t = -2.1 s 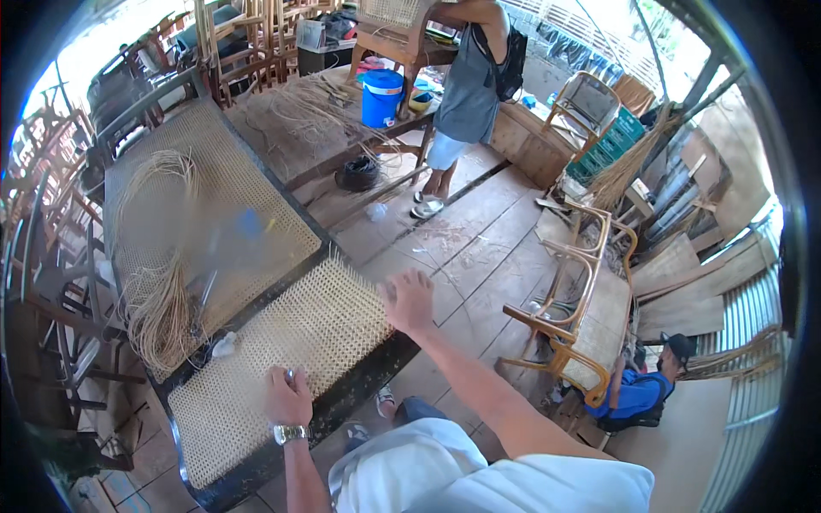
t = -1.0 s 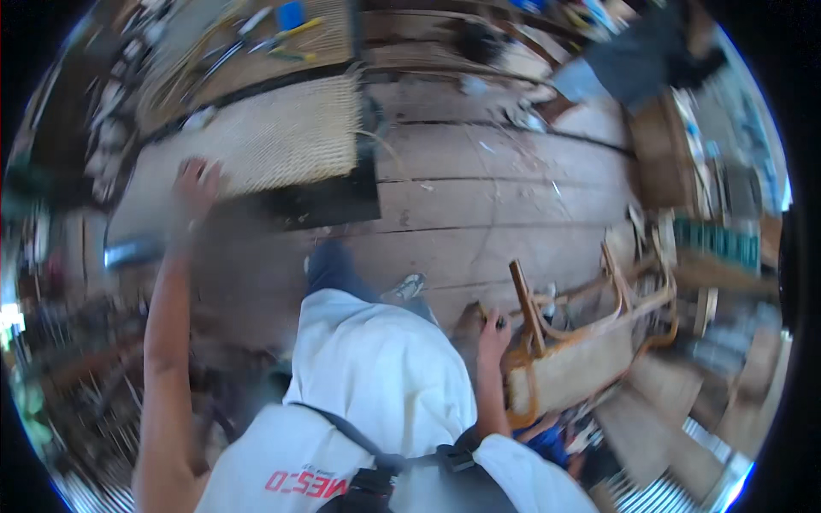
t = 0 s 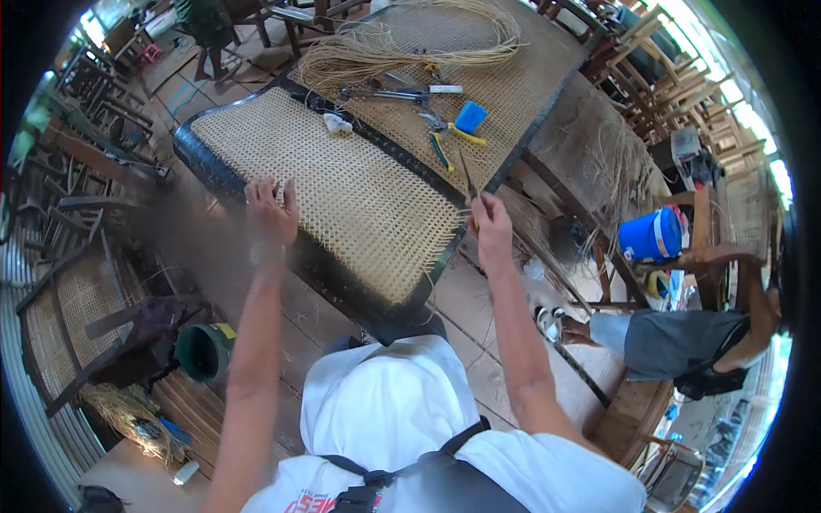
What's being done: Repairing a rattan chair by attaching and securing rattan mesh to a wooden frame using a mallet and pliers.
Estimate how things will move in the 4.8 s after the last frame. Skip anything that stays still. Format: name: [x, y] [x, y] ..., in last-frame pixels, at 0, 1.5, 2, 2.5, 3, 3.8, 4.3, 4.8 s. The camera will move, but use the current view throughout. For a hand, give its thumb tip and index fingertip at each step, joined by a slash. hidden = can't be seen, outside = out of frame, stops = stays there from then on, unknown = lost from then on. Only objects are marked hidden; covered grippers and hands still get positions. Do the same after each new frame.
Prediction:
long thin rattan strand: [470, 182] hidden hidden [316, 292] [317, 296] [319, 294] hidden hidden
left hand: [292, 182]/[275, 182] [396, 328]/[371, 349] [423, 326]/[417, 336] [504, 430]/[511, 430] [498, 387]/[501, 385] [495, 399]/[499, 396] [466, 442]/[473, 437] [466, 415]/[478, 416]
right hand: [477, 202]/[476, 196] [427, 252]/[419, 235] [342, 337]/[326, 325] [326, 308]/[324, 281] [322, 306]/[323, 281] [325, 302]/[326, 275] [319, 287]/[318, 260] [366, 327]/[357, 313]

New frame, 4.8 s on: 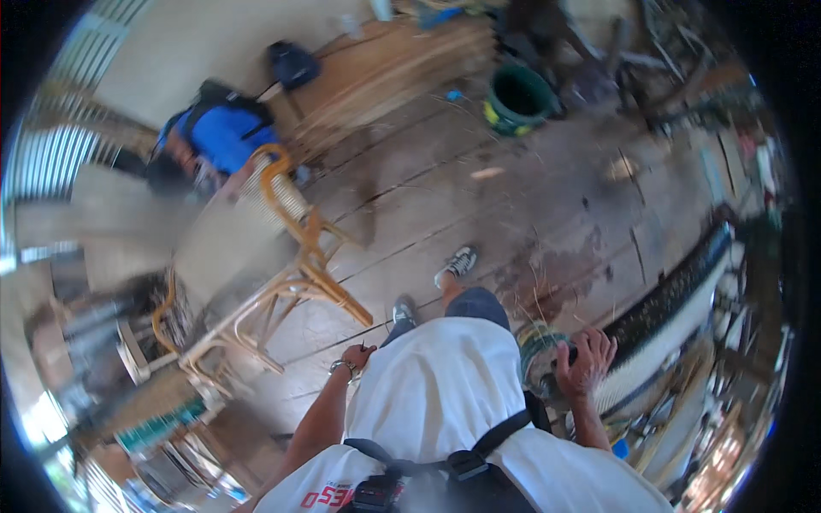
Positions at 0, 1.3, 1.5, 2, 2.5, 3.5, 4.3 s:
left hand: [377, 350]/[365, 358] [555, 178]/[552, 170] [595, 239]/[591, 233] [577, 400]/[580, 409] [558, 402]/[561, 409] [556, 430]/[573, 431] [573, 428]/[594, 427]
right hand: [566, 348]/[577, 343] [614, 359]/[615, 384] [611, 343]/[612, 369] [560, 403]/[545, 400] [456, 133]/[449, 119] [245, 120]/[226, 110] [251, 150]/[259, 139]

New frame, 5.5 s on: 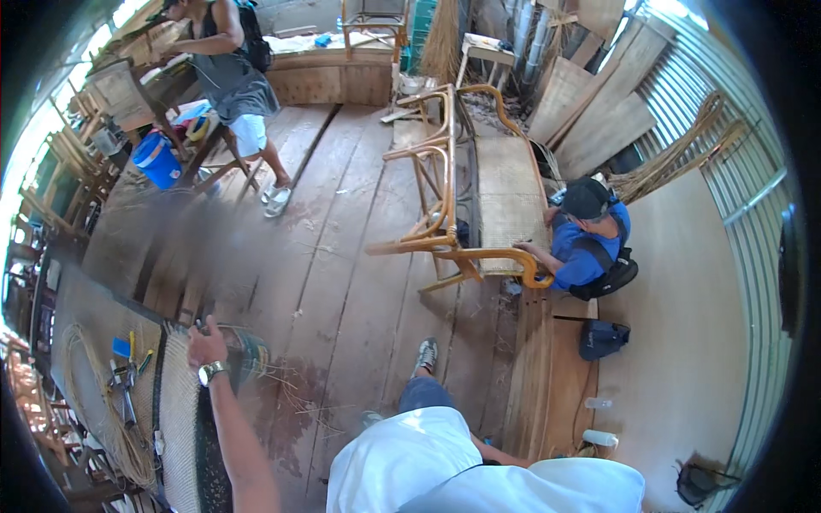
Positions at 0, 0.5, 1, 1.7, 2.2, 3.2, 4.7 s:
yellow and green handled cutting pliers: [136, 362] [136, 362] [136, 362] [136, 362] [136, 362] [148, 345] [176, 348]
small metal knife: [200, 326] [208, 329] [208, 332] [193, 353] [182, 369] hidden hidden
long thin rattan strand: [257, 362] [248, 322] [238, 316] [222, 307] hidden hidden hidden
left hand: [209, 318]/[196, 330] [216, 323]/[202, 335] [218, 339]/[201, 336] [284, 269]/[281, 266] [182, 365]/[183, 370] [181, 413]/[182, 419] [226, 311]/[231, 307]
right hand: [457, 449]/[463, 450] [470, 412]/[479, 412] [445, 350]/[450, 347] [273, 382]/[261, 378] [206, 343]/[204, 324] [156, 349]/[164, 333] [187, 344]/[207, 348]

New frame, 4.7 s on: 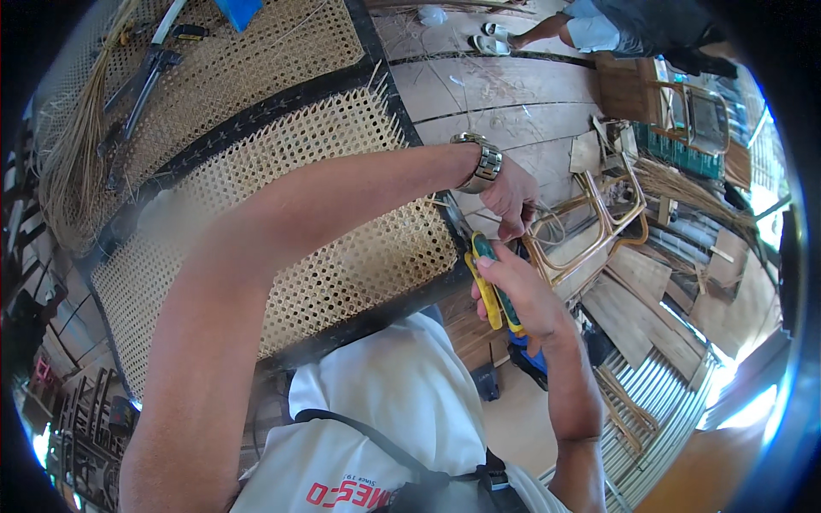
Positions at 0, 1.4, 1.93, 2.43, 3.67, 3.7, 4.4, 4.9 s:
yellow and green handled cutting pliers: [482, 263] [232, 143] stops
small metal knife: hidden hidden hidden hidden hidden hidden [374, 171] [387, 189]
long thin rattan strand: hidden [434, 191] [421, 174] [393, 230] [368, 190] [368, 191] [402, 210] [406, 204]
left hand: [512, 237]/[511, 231] [435, 200]/[431, 185] [417, 171]/[410, 174] [406, 201]/[414, 191] [382, 182]/[380, 173] [383, 182]/[381, 173] [391, 179]/[389, 174] [402, 192]/[402, 185]
right hand: [484, 258]/[477, 268] [470, 186]/[457, 179] [440, 201]/[436, 189] [435, 214]/[434, 206] [391, 200]/[402, 187] [392, 200]/[403, 189] [432, 207]/[441, 199] [439, 205]/[445, 205]

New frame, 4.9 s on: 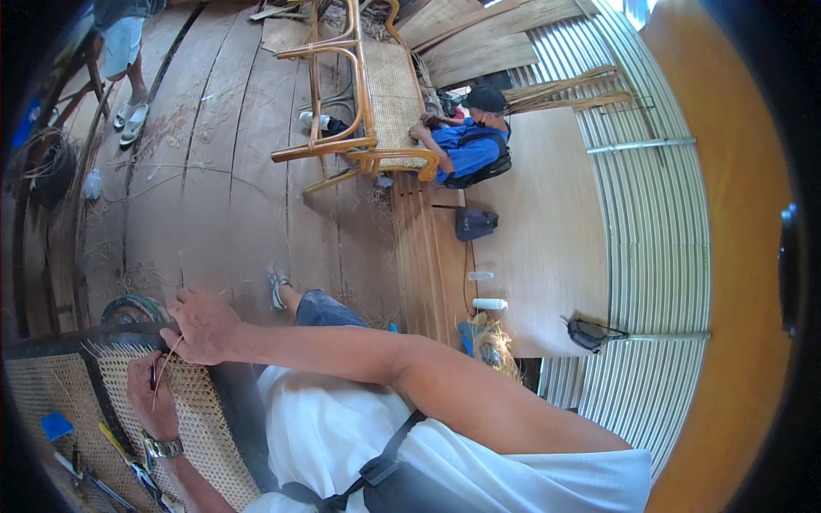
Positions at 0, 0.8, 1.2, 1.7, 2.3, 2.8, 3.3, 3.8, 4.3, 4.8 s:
small metal knife: [154, 376] [144, 372] [154, 357] [160, 358] [129, 349] [143, 324] [163, 381] [165, 320] [165, 341] [170, 279]
long thin rattan strand: [166, 364] [167, 358] [183, 339] [180, 331] [166, 303] [163, 327] [175, 334] [190, 341] [205, 369] [191, 325]
left hand: [158, 363]/[154, 359] [161, 355]/[156, 355] [160, 343]/[158, 340] [163, 347]/[160, 343] [156, 348]/[155, 348] [169, 340]/[162, 336] [138, 377]/[154, 339] [169, 358]/[156, 348] [168, 354]/[160, 346] [166, 344]/[162, 342]
right hand: [169, 333]/[179, 314] [174, 333]/[187, 315] [173, 314]/[188, 312] [178, 304]/[189, 302] [168, 314]/[182, 305] [170, 328]/[169, 302] [158, 378]/[168, 373] [165, 314]/[163, 306] [171, 334]/[167, 328] [173, 286]/[167, 272]

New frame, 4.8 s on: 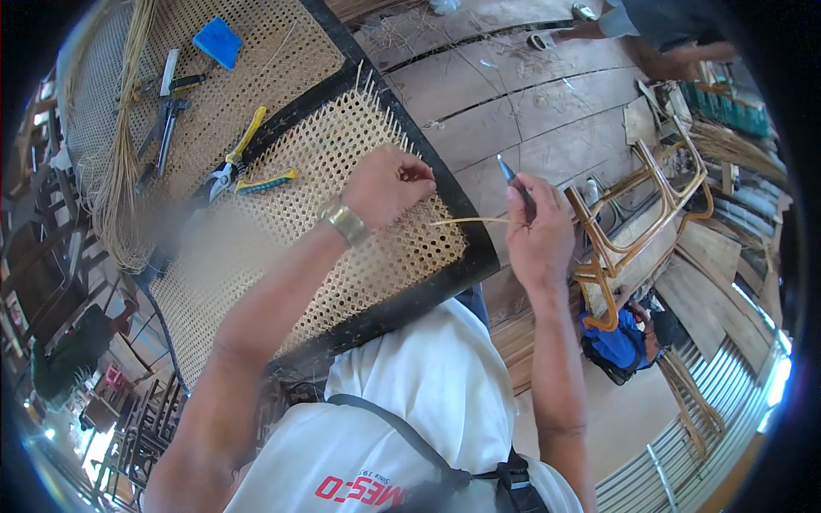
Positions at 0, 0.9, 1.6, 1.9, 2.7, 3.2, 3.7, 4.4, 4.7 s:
small metal knife: [516, 186] [497, 277] hidden hidden hidden [440, 306] [413, 311] [447, 360] [352, 329]
long thin rattan strand: [475, 221] [464, 321] [444, 394] [494, 379] [462, 364] [471, 351] [480, 336] [458, 372] [443, 356]
left hand: [428, 187]/[421, 178] [471, 320]/[478, 301] [455, 381]/[461, 375] [465, 383]/[471, 378] [459, 359]/[462, 351] [462, 309]/[458, 305] [436, 313]/[431, 310] [464, 360]/[464, 356] [381, 318]/[377, 309]
right hand: [513, 193]/[519, 179] [501, 295]/[516, 284] [458, 396]/[453, 384] [477, 385]/[467, 382] [469, 372]/[470, 362] [471, 364]/[472, 358] [481, 370]/[492, 371] [455, 389]/[455, 376] [460, 372]/[459, 364]

